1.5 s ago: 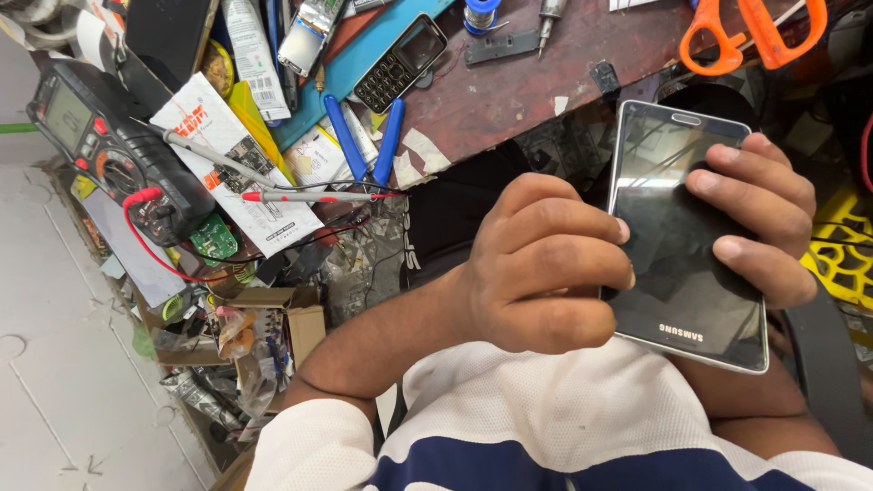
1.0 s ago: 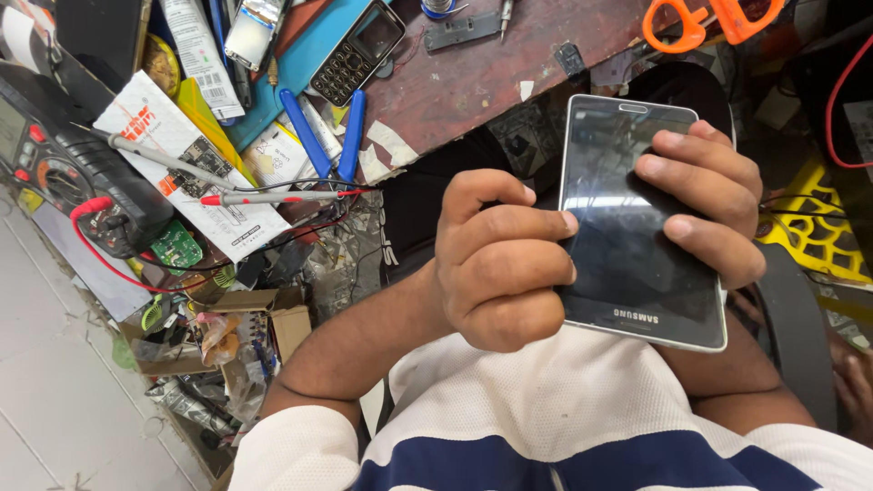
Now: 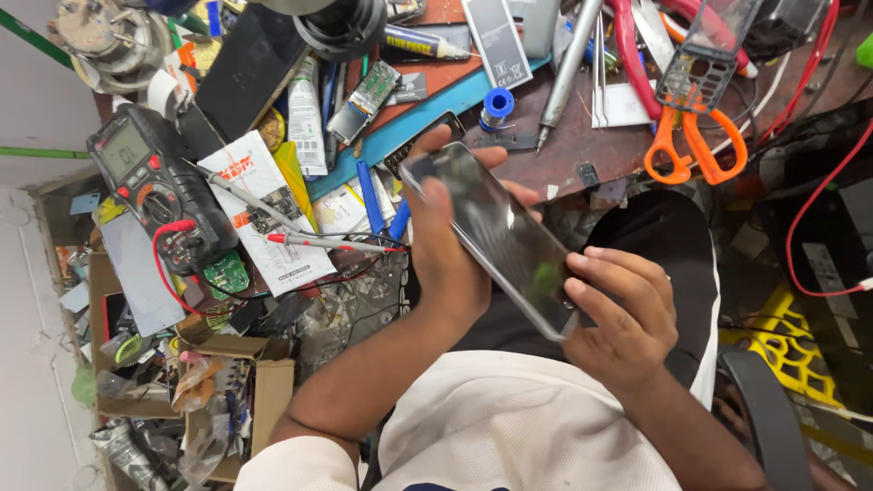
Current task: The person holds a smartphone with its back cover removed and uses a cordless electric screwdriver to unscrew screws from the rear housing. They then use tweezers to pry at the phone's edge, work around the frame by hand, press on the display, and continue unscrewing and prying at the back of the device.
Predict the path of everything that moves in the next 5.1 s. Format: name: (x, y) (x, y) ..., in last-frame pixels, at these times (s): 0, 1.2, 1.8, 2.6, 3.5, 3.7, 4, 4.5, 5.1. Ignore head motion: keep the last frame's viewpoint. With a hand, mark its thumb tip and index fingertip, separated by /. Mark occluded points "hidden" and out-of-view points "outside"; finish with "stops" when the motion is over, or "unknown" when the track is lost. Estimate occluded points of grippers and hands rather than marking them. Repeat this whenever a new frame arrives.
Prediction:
Samsung smartphone without back cover: (494, 240) (506, 220) (500, 241) (566, 253) (557, 246) (556, 251) (557, 250) (552, 247) (556, 231)
left hand: (424, 189)/(448, 139) (362, 158)/(486, 122) (400, 274)/(517, 160) (563, 333)/(589, 203) (520, 252)/(598, 183) (519, 258)/(598, 191) (511, 251)/(595, 188) (464, 195)/(584, 176) (481, 147)/(542, 152)
right hand: (562, 290)/(576, 277) (580, 290)/(592, 309) (628, 274)/(669, 280) (586, 272)/(619, 222) (673, 314)/(723, 280) (697, 336)/(752, 304) (681, 338)/(737, 301) unknown

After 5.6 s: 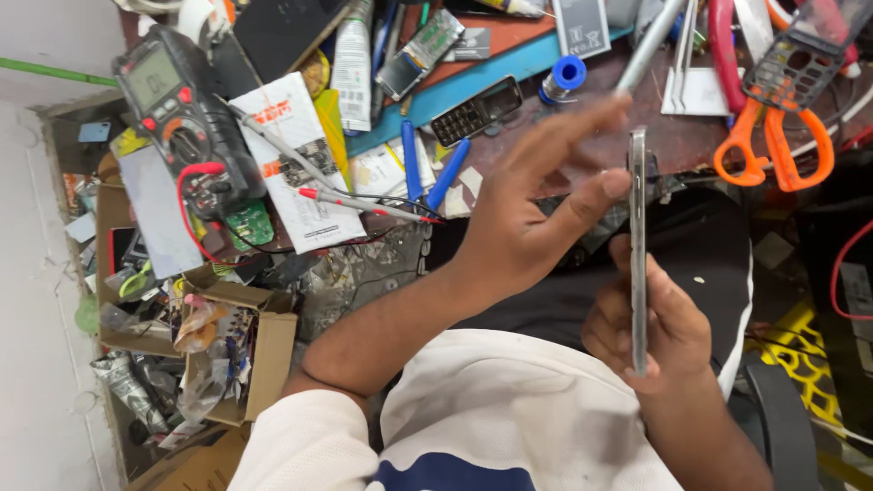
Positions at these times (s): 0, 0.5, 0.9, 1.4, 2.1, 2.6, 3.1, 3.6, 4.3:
Samsung smartphone without back cover: (638, 250) (607, 274) (583, 255) (549, 245) (534, 261) (574, 253) (584, 232) stops
left hand: (618, 190)/(615, 123) (584, 199)/(601, 167) (571, 162)/(589, 165) (549, 168)/(540, 150) (499, 172)/(517, 165) (574, 167)/(578, 179) (570, 156)/(566, 181) (576, 154)/(570, 173) (526, 131)/(557, 162)
right hand: (666, 283)/(614, 246) (622, 333)/(600, 248) (612, 355)/(577, 244) (592, 316)/(554, 231) (572, 354)/(525, 248) (619, 312)/(540, 282) (666, 272)/(547, 242) (670, 265)/(549, 243) (672, 263)/(549, 239)

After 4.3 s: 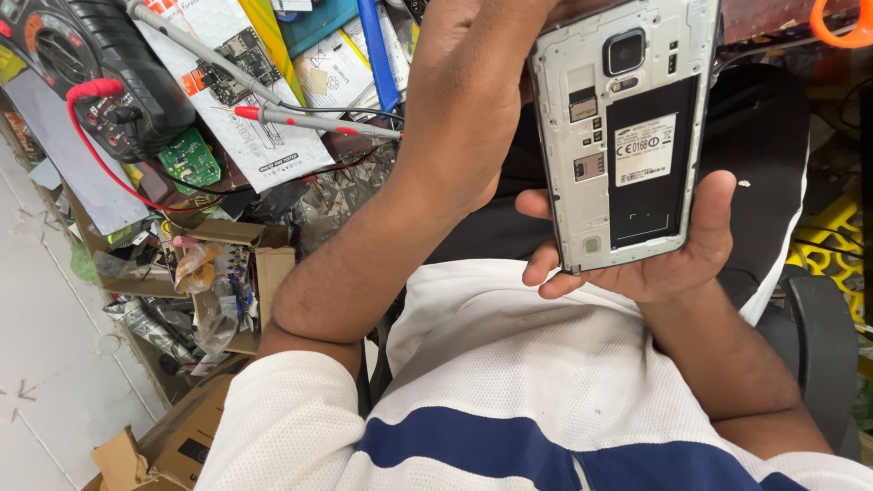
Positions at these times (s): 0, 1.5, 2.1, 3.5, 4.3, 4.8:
Samsung smartphone without back cover: (622, 136) (626, 133) (657, 141) (646, 128) (656, 108) (662, 106)
left hand: outside/(590, 31) outside/(650, 1) (699, 149)/(704, 48) (652, 134)/(695, 64) (605, 113)/(638, 40) (602, 100)/(646, 10)
right hand: (737, 170)/(569, 151) (737, 173)/(575, 155) (709, 220)/(603, 154) (702, 217)/(618, 170) (765, 159)/(609, 125) (752, 171)/(630, 116)

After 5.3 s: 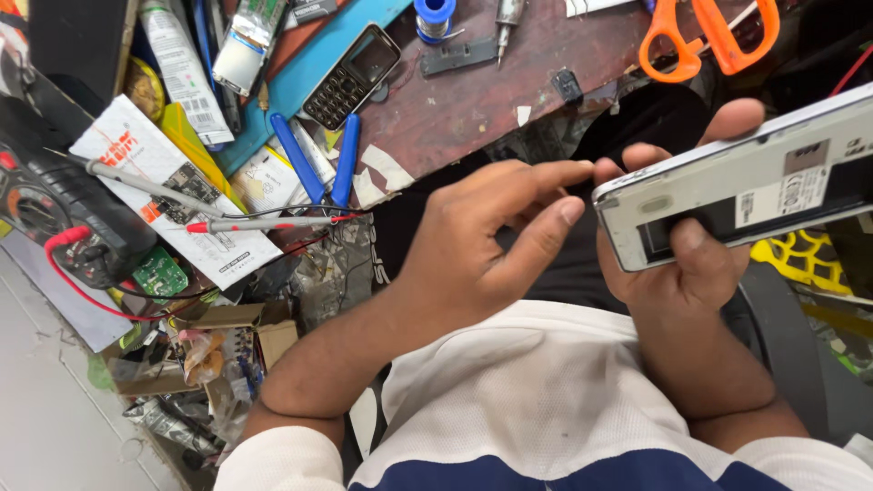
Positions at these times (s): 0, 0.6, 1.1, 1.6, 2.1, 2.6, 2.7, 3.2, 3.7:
Samsung smartphone without back cover: (757, 177) (696, 241) (763, 147) (720, 119) (655, 122) (658, 129) (666, 137) (756, 279) (766, 364)
thin black stylus pen: hidden hidden (549, 171) (512, 89) hidden hidden hidden hidden hidden
left hand: (576, 216)/(581, 174) (518, 201)/(524, 185) (460, 168)/(469, 168) (420, 121)/(437, 100) outside (541, 194)/(537, 143) (550, 222)/(543, 160) (608, 274)/(596, 279) (610, 327)/(618, 327)
right hand: (672, 226)/(729, 116) (592, 231)/(665, 176) (694, 177)/(769, 100) (637, 159)/(678, 83) (583, 185)/(619, 96) (593, 206)/(602, 123) (595, 208)/(606, 126) (649, 256)/(681, 207) (716, 294)/(727, 286)

